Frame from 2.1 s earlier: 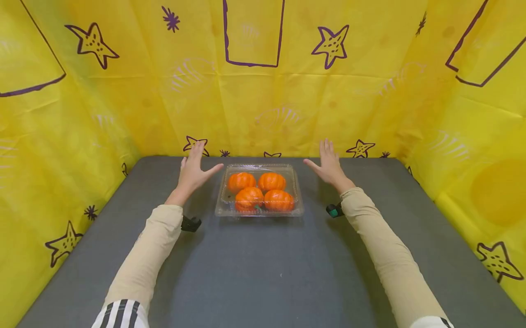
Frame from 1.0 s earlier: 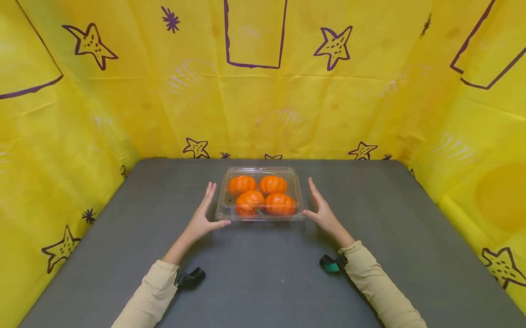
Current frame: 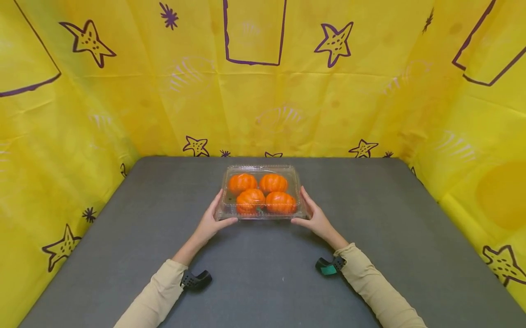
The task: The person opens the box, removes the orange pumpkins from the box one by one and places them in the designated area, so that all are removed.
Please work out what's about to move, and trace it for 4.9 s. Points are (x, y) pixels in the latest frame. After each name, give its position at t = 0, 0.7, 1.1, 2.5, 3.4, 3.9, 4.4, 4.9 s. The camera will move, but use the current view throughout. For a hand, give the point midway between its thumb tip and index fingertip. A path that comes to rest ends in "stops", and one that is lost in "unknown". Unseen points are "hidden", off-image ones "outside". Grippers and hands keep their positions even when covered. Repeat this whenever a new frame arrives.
clear plastic clamshell box: (261, 193) (262, 194) (262, 194) (262, 194) (262, 192) (262, 186) (262, 179) (261, 177)
left hand: (224, 205) (223, 207) (222, 207) (218, 206) (221, 211) stops
right hand: (295, 204) (295, 204) (295, 204) (296, 204) (298, 194) (301, 173) (298, 158) (295, 151)

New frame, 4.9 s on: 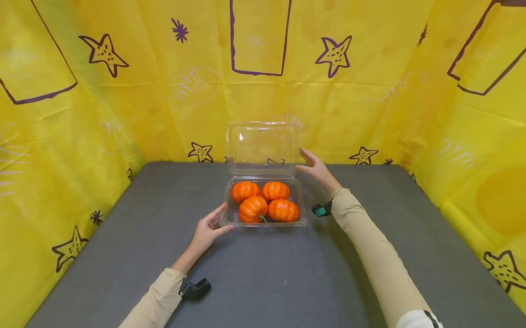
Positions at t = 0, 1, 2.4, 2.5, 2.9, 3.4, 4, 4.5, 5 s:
right hand: (296, 156) (294, 168) (296, 173) (294, 179) (287, 199) (284, 207) (283, 214) (282, 216) (287, 213)

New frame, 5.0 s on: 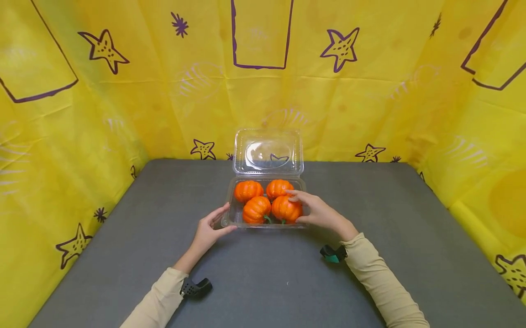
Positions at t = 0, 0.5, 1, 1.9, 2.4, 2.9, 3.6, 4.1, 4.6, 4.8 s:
small orange pumpkin: (287, 209) (288, 207) (296, 199) (315, 185) (321, 187) (324, 191) (323, 196) stops
right hand: (289, 213) (291, 209) (301, 201) (323, 188) (329, 187) (331, 193) (330, 197) (339, 185) (316, 174) (302, 176)

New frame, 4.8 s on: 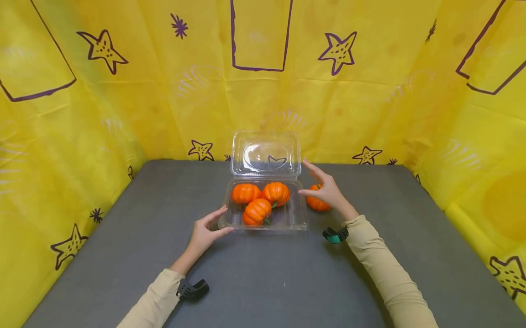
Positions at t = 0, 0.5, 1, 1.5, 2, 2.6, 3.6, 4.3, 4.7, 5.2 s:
small orange pumpkin: (276, 194) (276, 194) (276, 194) (276, 194) (276, 193) (282, 189) (320, 184) (344, 187) (352, 191) (355, 198)
right hand: (299, 178) (285, 183) (273, 192) (273, 197) (277, 194) (285, 189) (327, 182) (351, 186) (359, 191) (361, 197)

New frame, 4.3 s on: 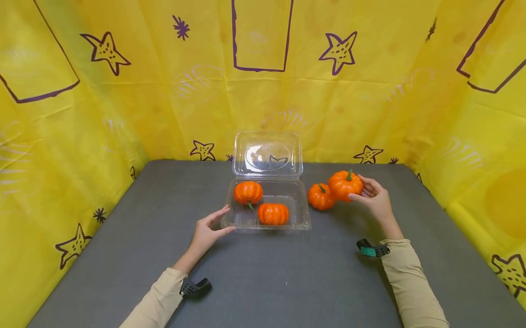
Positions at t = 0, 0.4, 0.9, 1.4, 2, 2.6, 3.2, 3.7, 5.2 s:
small orange pumpkin: (345, 186) (353, 190) (356, 197) stops
right hand: (353, 185) (360, 190) (363, 196) (363, 197) (366, 191) (350, 181) (307, 183) (281, 208) (273, 209)

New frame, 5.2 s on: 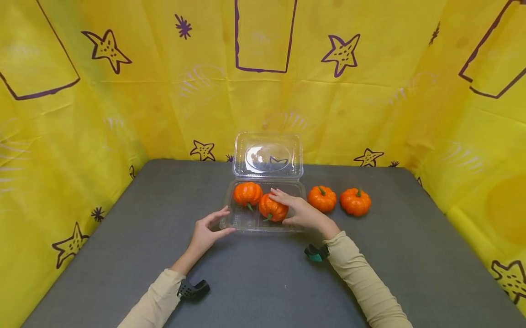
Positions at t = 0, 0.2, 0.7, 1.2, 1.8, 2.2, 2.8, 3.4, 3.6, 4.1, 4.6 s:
small orange pumpkin: (274, 208) (275, 207) (277, 205) (292, 206) (316, 213) (326, 218) (327, 222) (326, 223) (325, 223) (325, 224) (322, 228)
right hand: (273, 211) (274, 209) (279, 206) (296, 207) (321, 214) (332, 218) (332, 223) (331, 224) (331, 225) (330, 225) (334, 209)

